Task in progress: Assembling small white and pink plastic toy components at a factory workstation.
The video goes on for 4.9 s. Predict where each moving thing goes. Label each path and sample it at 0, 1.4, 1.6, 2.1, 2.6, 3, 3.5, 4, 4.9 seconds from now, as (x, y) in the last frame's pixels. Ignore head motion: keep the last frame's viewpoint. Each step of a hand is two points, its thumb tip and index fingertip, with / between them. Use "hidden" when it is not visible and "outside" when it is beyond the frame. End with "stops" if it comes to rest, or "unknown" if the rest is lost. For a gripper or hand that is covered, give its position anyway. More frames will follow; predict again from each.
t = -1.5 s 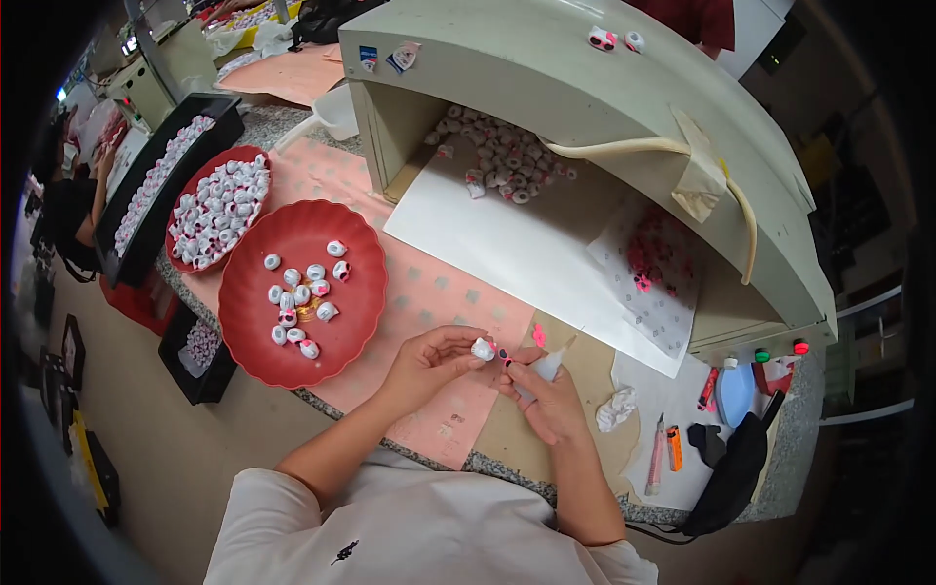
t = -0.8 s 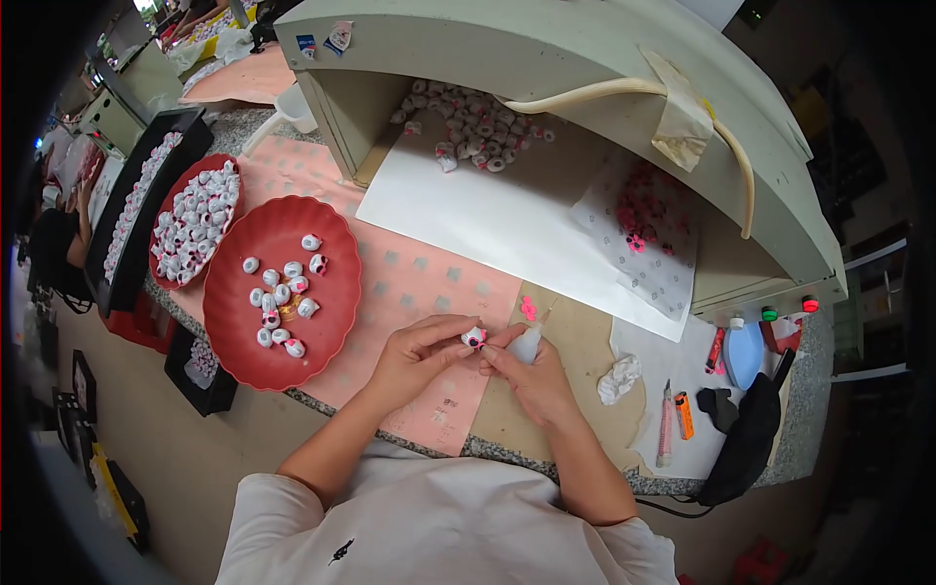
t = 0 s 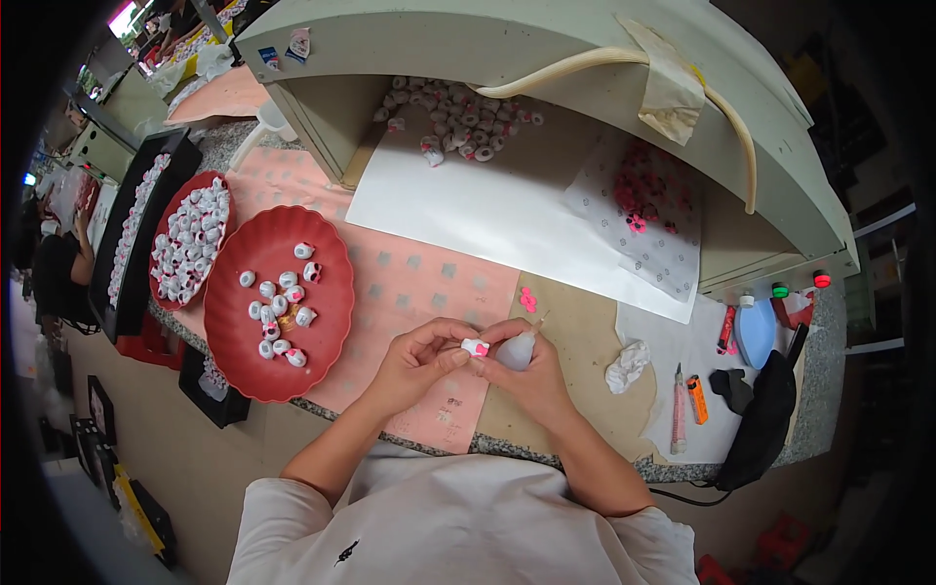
translucent glue bottle: (516, 350) (535, 417) (582, 384) (605, 370) (597, 406) (576, 429) (548, 384) (552, 374) (531, 385)
white toy cat head: (475, 348) (369, 334) (316, 310) (324, 313) stops
white toy cat head: hidden hidden hidden hidden hidden hidden (424, 336) (447, 346) (462, 349)
left hand: (461, 358)/(472, 337) (289, 397)/(280, 380) (292, 335)/(283, 311) (531, 192)/(539, 159) (542, 153)/(527, 125) (492, 301)/(479, 277) (431, 351)/(432, 326) (453, 363)/(455, 333) (462, 366)/(464, 336)
right hand: (475, 365)/(484, 342) (515, 398)/(515, 383) (550, 373)/(569, 358) (581, 364)/(599, 356) (566, 405)/(585, 394) (543, 423)/(560, 418) (548, 391)/(548, 374) (545, 373)/(551, 366) (523, 386)/(532, 375)

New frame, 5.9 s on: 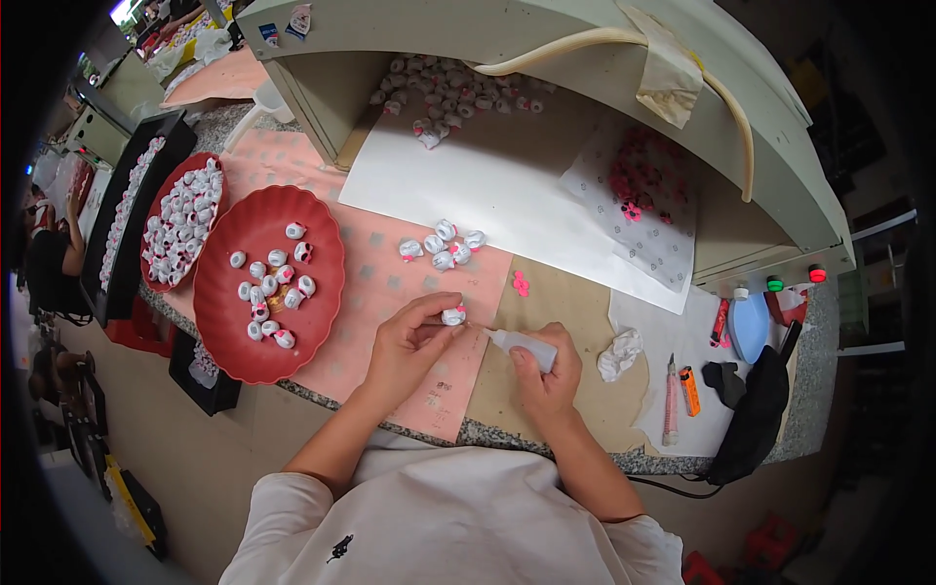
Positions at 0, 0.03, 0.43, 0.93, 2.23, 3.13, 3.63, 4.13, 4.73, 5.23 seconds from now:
translucent glue bottle: (526, 350) (527, 350) (532, 349) (535, 352) (483, 359) (503, 339) (504, 336) (505, 335) (494, 327) (465, 411)
white toy cat head: (453, 316) (454, 316) (456, 315) (457, 314) (456, 329) (470, 328) (473, 333) (471, 337) (459, 326) (469, 354)
pink toy sunglasses: hidden hidden hidden hidden (444, 347) (458, 337) (468, 331) (465, 331) (451, 321) hidden
left hand: (452, 332)/(459, 300) (452, 330)/(458, 299) (457, 332)/(458, 302) (455, 331)/(460, 303) (411, 359)/(416, 326) (441, 345)/(450, 315) (449, 336)/(459, 315) (448, 335)/(458, 319) (432, 328)/(440, 311) (396, 412)/(408, 391)
right hand: (518, 348)/(527, 341) (518, 348)/(527, 341) (522, 348)/(531, 341) (523, 347)/(535, 343) (455, 355)/(458, 348) (464, 344)/(473, 336) (465, 342)/(469, 321) (464, 342)/(468, 321) (454, 337)/(458, 315) (429, 402)/(431, 376)

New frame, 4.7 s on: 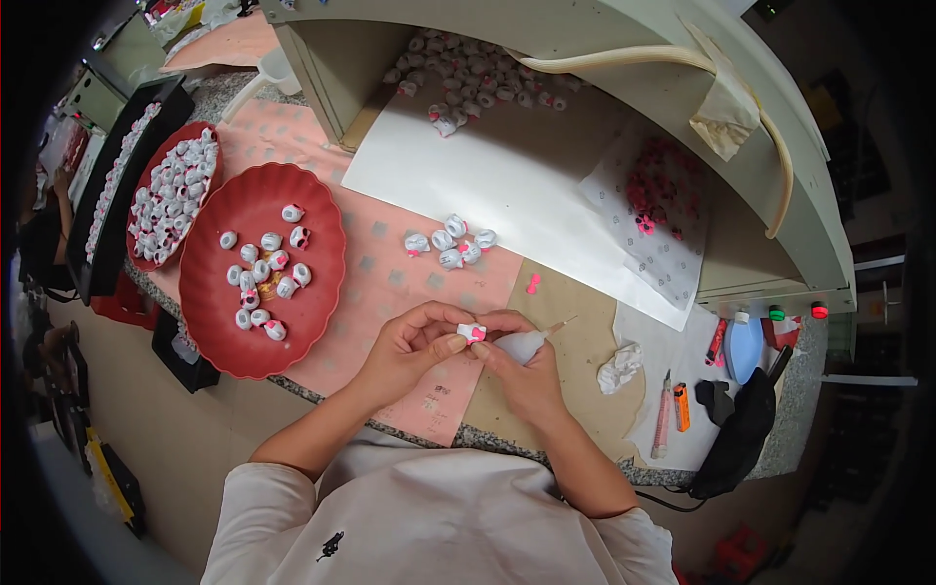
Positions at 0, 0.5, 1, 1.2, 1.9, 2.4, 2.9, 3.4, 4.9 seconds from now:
translucent glue bottle: (521, 347) (489, 438) (500, 430) (575, 393) (572, 376) (584, 373) (608, 367) (592, 373) (578, 372)
white toy cat head: (472, 332) (481, 373) (465, 365) (326, 283) (332, 249) stops
white toy cat head: hidden hidden hidden hidden (460, 340) (513, 340) (510, 341) (498, 332) (499, 333)
left hand: (458, 344)/(467, 326) (416, 437)/(431, 415) (398, 427)/(406, 399) (282, 338)/(273, 306) (455, 351)/(469, 313) (487, 343)/(494, 314) (506, 356)/(519, 330) (492, 345)/(497, 313) (500, 351)/(493, 321)
right hand: (477, 353)/(482, 329) (451, 426)/(454, 397) (475, 413)/(471, 384) (537, 376)/(550, 357) (570, 380)/(574, 368) (587, 371)/(588, 362) (619, 368)/(607, 363) (593, 374)/(592, 364) (571, 369)/(580, 366)

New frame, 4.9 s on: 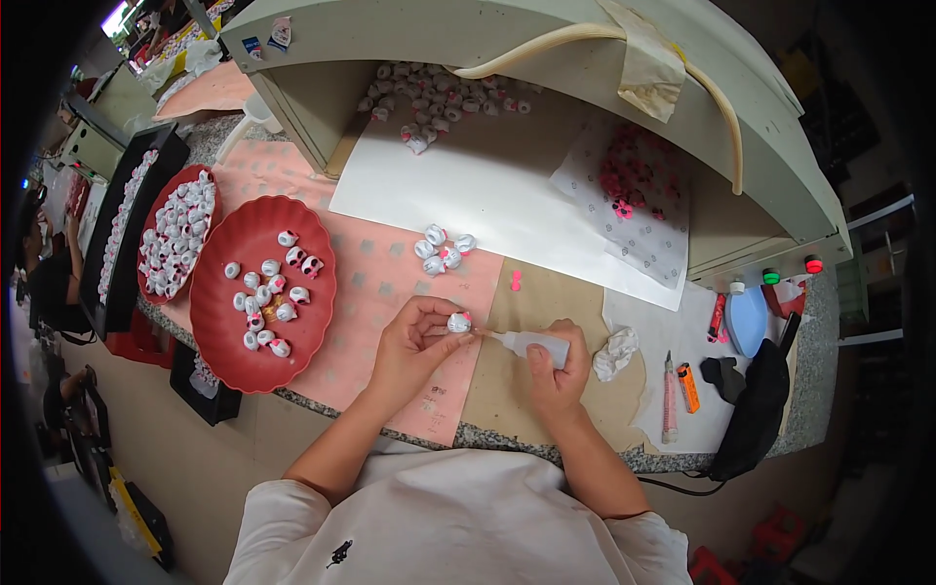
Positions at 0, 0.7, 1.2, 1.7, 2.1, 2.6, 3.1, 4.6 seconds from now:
translucent glue bottle: (538, 348) (544, 346) (548, 344) (542, 311) (525, 378) (482, 359) (501, 342) (510, 330)
white toy cat head: (459, 322) (459, 320) (461, 317) (452, 315) (476, 344) (463, 326) (473, 327) (470, 331)
pink toy sunglasses: hidden hidden hidden hidden hidden (442, 351) (453, 343) (468, 327)
left hand: (463, 338)/(452, 311) (463, 336)/(451, 314) (468, 334)/(454, 312) (437, 336)/(430, 311) (412, 412)/(406, 378) (424, 359)/(425, 332) (443, 352)/(448, 326) (453, 330)/(459, 312)

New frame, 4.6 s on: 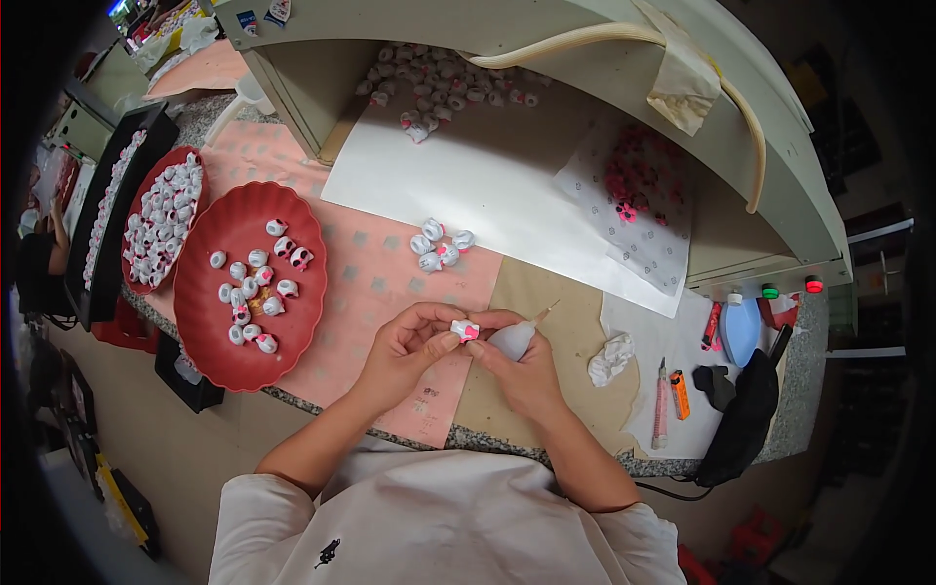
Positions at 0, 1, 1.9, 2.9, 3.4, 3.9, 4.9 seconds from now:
translucent glue bottle: (513, 339) (549, 328) (532, 349) (511, 352) (507, 353) (515, 347) (518, 343)
white toy cat head: (465, 331) (317, 271) (304, 276) stops
white toy cat head: hidden hidden (409, 343) (428, 320) (433, 322) (436, 320) (438, 311)
left hand: (455, 339)/(461, 319) (307, 303)/(296, 280) (404, 349)/(415, 323) (431, 334)/(439, 310) (430, 336)/(446, 303) (437, 333)/(447, 299) (441, 326)/(443, 299)
right hand: (472, 347)/(473, 322) (513, 321)/(518, 301) (538, 347)/(530, 349) (504, 352)/(513, 344) (498, 354)/(508, 346) (507, 349)/(518, 343) (508, 344)/(520, 338)

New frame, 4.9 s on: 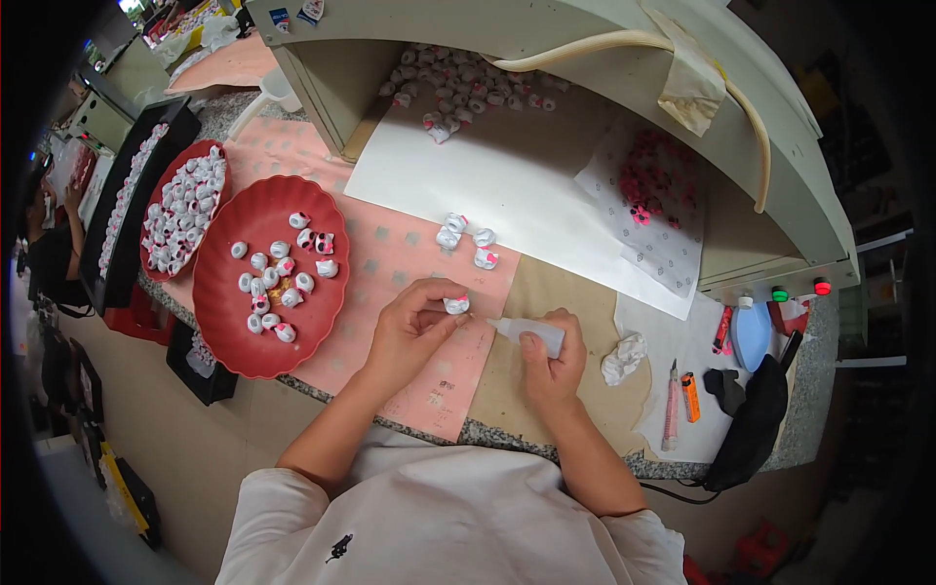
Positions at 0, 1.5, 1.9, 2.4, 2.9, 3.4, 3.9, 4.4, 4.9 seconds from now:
translucent glue bottle: (532, 335) (600, 262) (612, 319) (584, 326) (533, 332) (521, 326) (519, 332) (520, 332) (526, 327)
white toy cat head: (456, 304) (455, 300) (457, 305) (467, 307) (463, 311) (466, 316) (469, 321) (476, 324) (480, 316)
handful of pink toy sunglasses: hidden (574, 258) (533, 293) stops
pink toy sunglasses: hidden hidden hidden (547, 309) (481, 327) (468, 324) (475, 325) (480, 328) (484, 321)
left hand: (459, 319)/(462, 293) (452, 315)/(461, 285) (451, 323)/(456, 293) (458, 327)/(464, 294) (458, 328)/(464, 294) (458, 331)/(469, 299) (460, 335)/(472, 306) (464, 333)/(475, 315) (468, 325)/(479, 308)
right hand: (523, 335)/(535, 330) (579, 263)/(577, 248) (585, 319)/(590, 311) (552, 322)/(561, 313) (494, 330)/(496, 321) (483, 331)/(486, 324) (482, 332)/(489, 326) (478, 338)/(485, 316) (485, 331)/(487, 309)

